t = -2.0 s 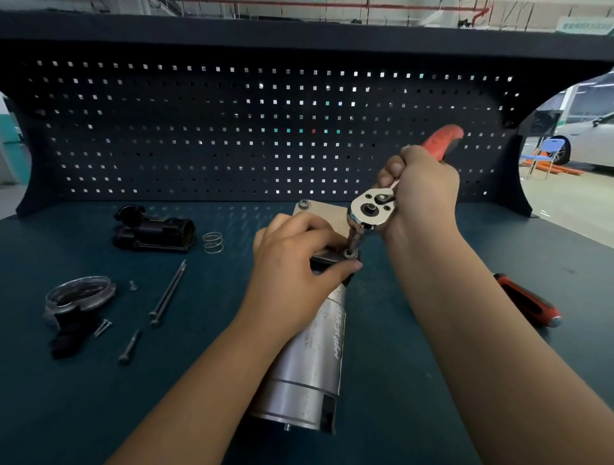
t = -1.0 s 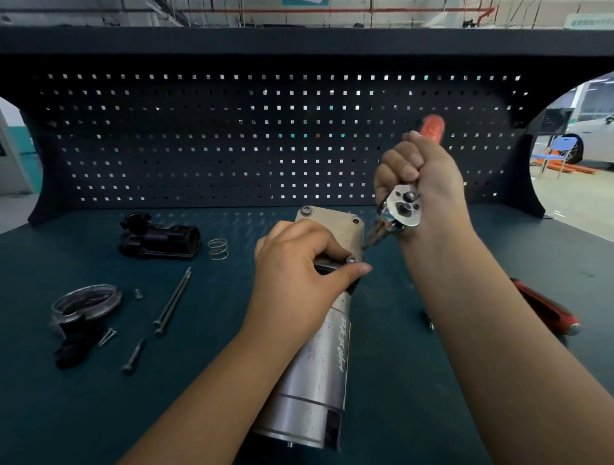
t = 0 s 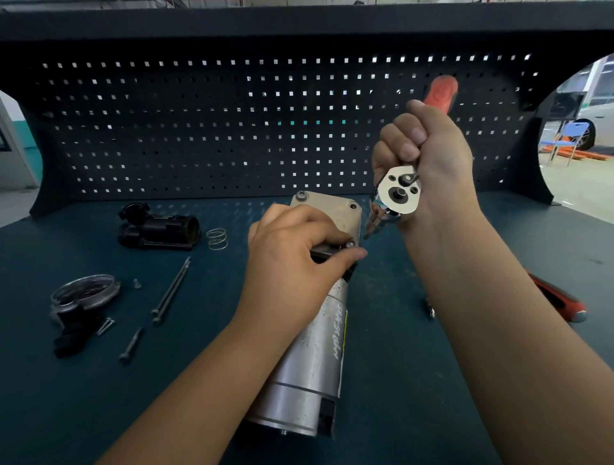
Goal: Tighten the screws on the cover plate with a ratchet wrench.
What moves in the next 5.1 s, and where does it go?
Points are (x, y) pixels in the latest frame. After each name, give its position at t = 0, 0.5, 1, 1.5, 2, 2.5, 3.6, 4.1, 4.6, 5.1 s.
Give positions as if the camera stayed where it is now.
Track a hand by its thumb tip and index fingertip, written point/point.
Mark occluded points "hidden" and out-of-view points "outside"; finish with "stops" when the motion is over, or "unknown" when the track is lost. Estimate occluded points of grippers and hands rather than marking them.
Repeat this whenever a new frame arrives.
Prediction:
ratchet wrench with red handle: (418, 141) (415, 143) (408, 147) (409, 147) (418, 144) (407, 158) (438, 168) (455, 183) (474, 198) (470, 315)
left hand: (368, 246)/(350, 241) (367, 244)/(354, 240) (360, 244)/(356, 239) (368, 246)/(349, 241) (375, 253)/(365, 247) (363, 247)/(355, 240) (373, 251)/(353, 244) (368, 237)/(364, 226) (365, 229)/(358, 233) (353, 234)/(357, 224)
right hand: (402, 108)/(421, 121) (397, 108)/(418, 124) (392, 111)/(416, 133) (393, 111)/(418, 137) (405, 108)/(429, 133) (397, 122)/(418, 149) (465, 127)/(434, 134) unknown

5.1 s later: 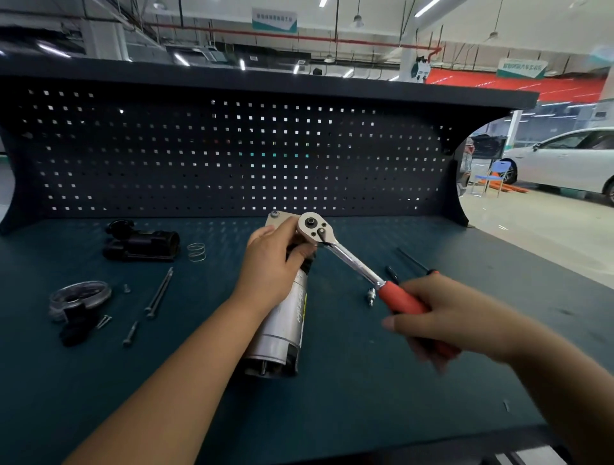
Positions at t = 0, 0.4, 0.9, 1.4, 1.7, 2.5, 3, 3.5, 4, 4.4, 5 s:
ratchet wrench with red handle: (376, 283) (333, 315) (300, 311) (389, 230) (345, 177) (316, 315) (382, 258) (376, 197) (402, 241) (383, 258) (304, 313)
left hand: (310, 239)/(313, 232) (321, 244)/(322, 243) (314, 241)/(316, 237) (314, 235)/(317, 236) (313, 235)/(313, 236) (327, 233)/(314, 251) (303, 235)/(305, 245) (324, 232)/(314, 247) (334, 250)/(315, 220) (311, 264)/(300, 218) (305, 260)/(299, 223)
right hand: (380, 325)/(404, 323) (301, 349)/(319, 369) (269, 330)/(267, 354) (393, 248)/(404, 243) (348, 173)/(335, 158) (293, 319)/(314, 354) (374, 283)/(403, 280) (378, 211)/(382, 186) (397, 257)/(436, 250) (377, 273)/(418, 280) (270, 318)/(283, 358)

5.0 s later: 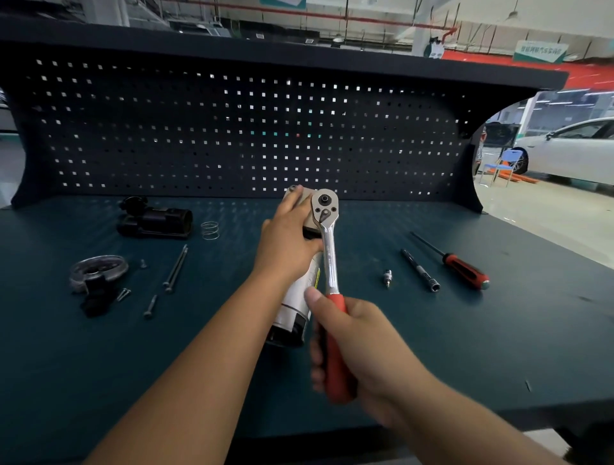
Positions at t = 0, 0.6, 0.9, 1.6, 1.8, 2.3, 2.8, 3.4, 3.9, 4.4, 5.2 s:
ratchet wrench with red handle: (333, 288) (308, 283) (324, 284) (353, 145) (371, 153) (403, 182) (399, 221) (358, 271) (307, 282) (334, 270) (381, 244)
left hand: (327, 239)/(321, 200) (334, 218)/(325, 207) (347, 205)/(336, 228) (335, 204)/(334, 203) (338, 203)/(338, 207) (350, 210)/(345, 208) (326, 238)/(321, 211) (330, 218)/(327, 207) (341, 200)/(332, 208) (317, 211)/(328, 201) (317, 206)/(328, 198)
right hand: (299, 292)/(312, 332) (280, 269)/(273, 315) (302, 273)/(294, 326) (360, 145)/(343, 124) (373, 161)/(366, 134) (413, 194)/(428, 177) (393, 235)/(436, 247) (344, 276)/(376, 309) (274, 284)/(292, 319) (308, 277)/(330, 314) (366, 256)/(400, 267)

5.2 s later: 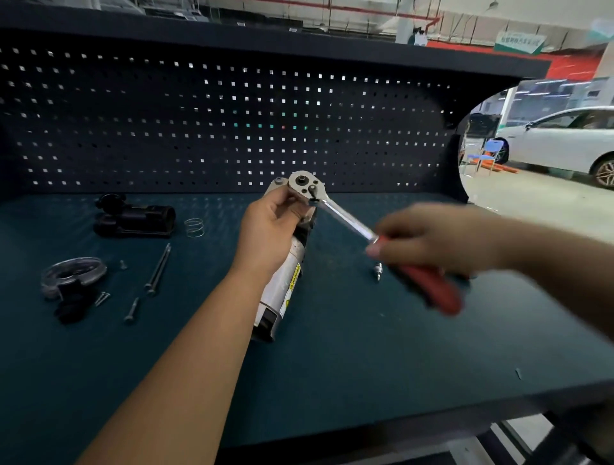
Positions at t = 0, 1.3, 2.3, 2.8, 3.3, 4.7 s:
ratchet wrench with red handle: (372, 239) (352, 260) (387, 197) (294, 281) (382, 170) (383, 187)
left hand: (305, 201)/(316, 192) (302, 212)/(315, 196) (311, 202)/(321, 195) (320, 205)/(313, 201) (314, 208)/(311, 195) (308, 202)/(317, 193)
right hand: (357, 252)/(392, 261) (342, 281)/(366, 302) (393, 207)/(431, 215) (260, 292)/(278, 337) (390, 177)/(396, 160) (411, 199)/(413, 175)

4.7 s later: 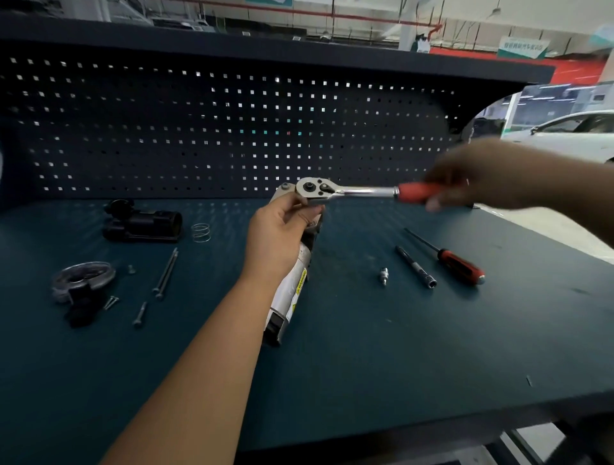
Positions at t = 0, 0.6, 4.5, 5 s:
ratchet wrench with red handle: (390, 192) (338, 271) hidden (322, 198)
left hand: (316, 207)/(324, 198) (311, 218)/(320, 196) unknown
right hand: (418, 204)/(420, 179) (320, 314)/(361, 331) unknown

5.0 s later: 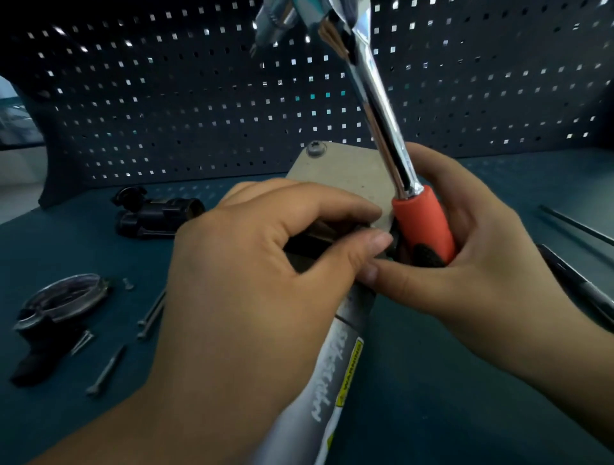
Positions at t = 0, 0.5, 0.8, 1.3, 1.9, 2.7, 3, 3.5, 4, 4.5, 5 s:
ratchet wrench with red handle: (399, 171) (397, 168) (395, 170) (400, 172) (405, 176) (405, 175) (406, 174) (404, 176) (405, 176) (414, 185) (416, 190)
silver cylindrical pump assembly with cover plate: (312, 316) (308, 324) (306, 319) (310, 324) (309, 326) (305, 321) (303, 323) (303, 323) (303, 324) (302, 324) (300, 328)
small silver screw: hidden hidden (370, 227) (381, 230) (384, 230) hidden hidden hidden hidden hidden hidden
left hand: (386, 240)/(387, 223) (388, 233)/(390, 206) (373, 231)/(376, 194) (380, 233)/(388, 207) (367, 230)/(401, 201) (377, 226)/(384, 206) (370, 224)/(399, 208) (376, 222)/(374, 211) (397, 223)/(383, 225) (382, 223)/(376, 221) (344, 223)/(379, 219)
right hand: (348, 288)/(368, 149) (346, 275)/(365, 146) (342, 267)/(368, 147) (354, 257)/(373, 128) (351, 258)/(371, 139) (346, 258)/(375, 134) (343, 258)/(371, 132) (345, 260)/(379, 133) (347, 257)/(375, 131) (351, 265)/(354, 189) (353, 269)/(353, 174)

